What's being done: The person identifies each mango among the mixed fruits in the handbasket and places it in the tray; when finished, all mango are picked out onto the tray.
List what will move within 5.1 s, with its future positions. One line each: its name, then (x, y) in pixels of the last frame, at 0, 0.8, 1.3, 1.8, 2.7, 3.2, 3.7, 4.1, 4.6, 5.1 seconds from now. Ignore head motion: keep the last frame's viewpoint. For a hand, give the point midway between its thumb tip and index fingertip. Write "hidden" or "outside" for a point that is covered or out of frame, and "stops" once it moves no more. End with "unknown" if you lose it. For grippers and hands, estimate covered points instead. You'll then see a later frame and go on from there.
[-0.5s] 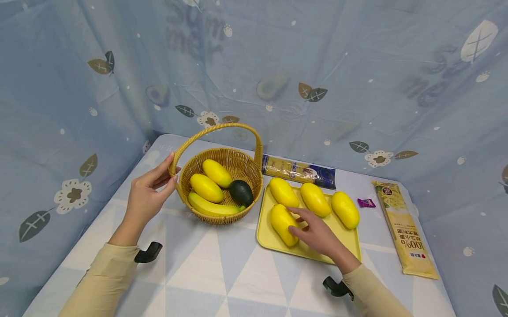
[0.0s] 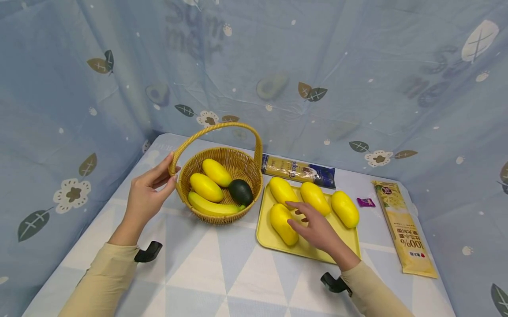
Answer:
yellow mango: (206, 188) (206, 188) (206, 188) (206, 188) (204, 186) (202, 185) (203, 186) (213, 184) (231, 182) (263, 186)
right hand: (284, 213) (256, 191) (231, 177) (211, 177) (199, 182) (196, 182) (198, 185) (209, 183) (229, 182) (260, 188)

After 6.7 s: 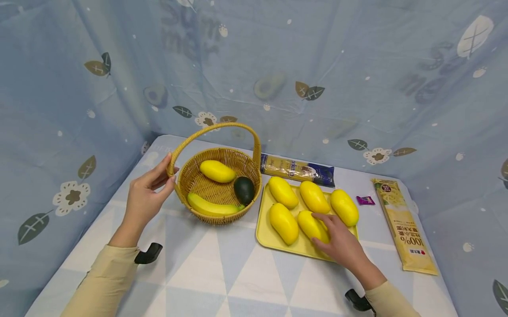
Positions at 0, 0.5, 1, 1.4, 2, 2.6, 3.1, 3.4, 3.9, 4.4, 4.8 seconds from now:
right hand: (311, 227) (312, 226) (313, 221) (308, 213) (286, 195) (244, 174) (222, 162) (215, 163) (206, 171) stops

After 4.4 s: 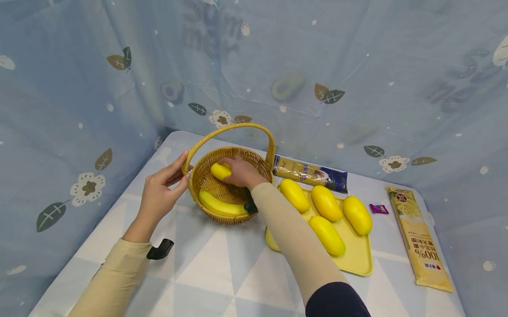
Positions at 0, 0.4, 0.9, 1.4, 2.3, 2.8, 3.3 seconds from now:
yellow mango: (225, 173) (226, 170) (231, 174) (244, 181) (299, 200) (343, 217) (357, 239)
right hand: (217, 171) (218, 170) (225, 173) (238, 181) (293, 200) (338, 217) (352, 237)

